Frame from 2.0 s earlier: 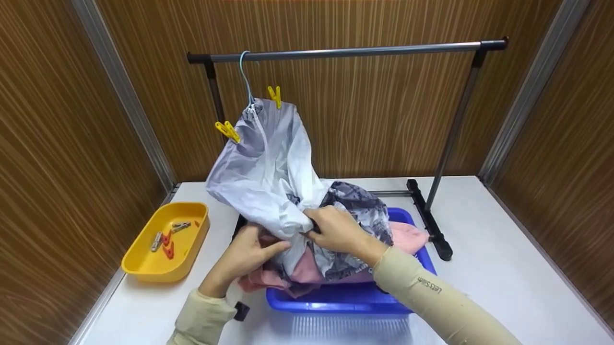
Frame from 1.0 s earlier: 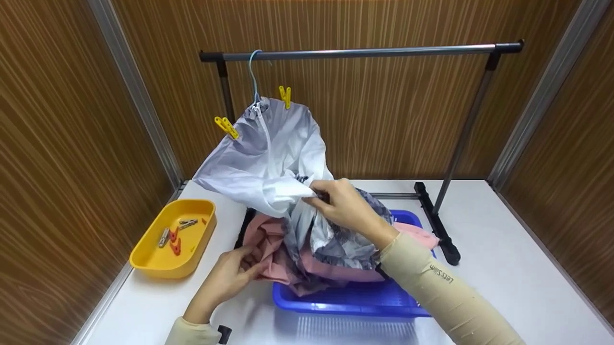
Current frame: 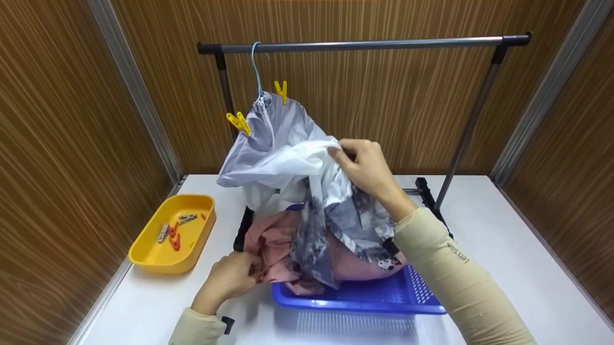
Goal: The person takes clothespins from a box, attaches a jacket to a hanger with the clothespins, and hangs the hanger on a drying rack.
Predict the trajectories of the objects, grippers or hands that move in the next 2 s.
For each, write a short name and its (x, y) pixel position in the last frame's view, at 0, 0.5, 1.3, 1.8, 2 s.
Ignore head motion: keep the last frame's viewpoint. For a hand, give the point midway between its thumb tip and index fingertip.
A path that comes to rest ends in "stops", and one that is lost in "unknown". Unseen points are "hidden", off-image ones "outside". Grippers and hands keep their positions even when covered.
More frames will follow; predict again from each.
grey and white jacket on a blue hanger: (299, 172) (301, 175) (288, 186) (287, 178) (290, 176)
left hand: (259, 274) (260, 264) (305, 260) (308, 249) (309, 250)
right hand: (337, 154) (332, 173) (319, 229) (335, 197) (336, 187)

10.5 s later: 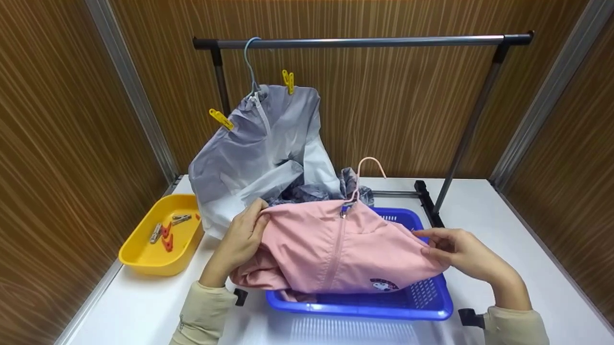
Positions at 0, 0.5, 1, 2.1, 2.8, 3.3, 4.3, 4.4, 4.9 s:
pink zip jacket on a pink hanger: (334, 248) (335, 248) (334, 245) (336, 248) (340, 250) (344, 248) (345, 253) stops
left hand: (276, 212) (276, 211) (272, 210) (264, 228) (269, 229) (270, 221) (285, 220) stops
right hand: (421, 242) (416, 249) (417, 242) (421, 233) (424, 235) (436, 234) (432, 242) (432, 244) (426, 247)

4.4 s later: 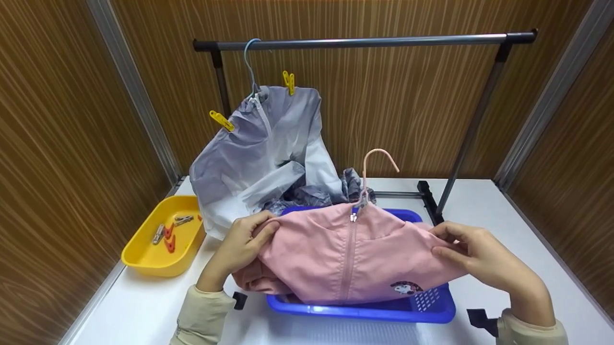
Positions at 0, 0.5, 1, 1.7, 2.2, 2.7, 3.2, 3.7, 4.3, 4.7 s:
left hand: (287, 223) (287, 227) (287, 226) (235, 224) (202, 222) (191, 219) (194, 227) (191, 236) (187, 240) (186, 241)

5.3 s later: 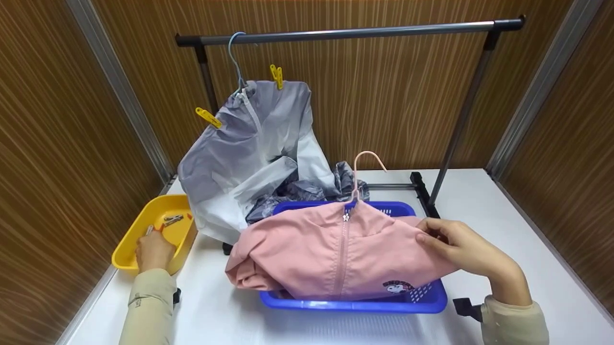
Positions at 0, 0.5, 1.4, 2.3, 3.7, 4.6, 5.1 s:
red clothespin: hidden (158, 232) (177, 230) (209, 224) (283, 215) (297, 221) (297, 218)
left hand: (171, 241) (165, 233) (180, 226) (213, 221) (283, 212) (299, 214) (302, 210)

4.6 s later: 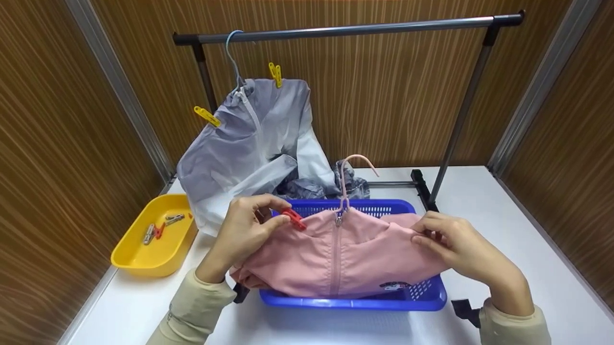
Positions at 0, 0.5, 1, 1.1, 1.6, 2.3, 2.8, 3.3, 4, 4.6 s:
left hand: (296, 212) (300, 208) (295, 204) (289, 202) (228, 191) (160, 192) (165, 215) (177, 222) (179, 232) (172, 235)

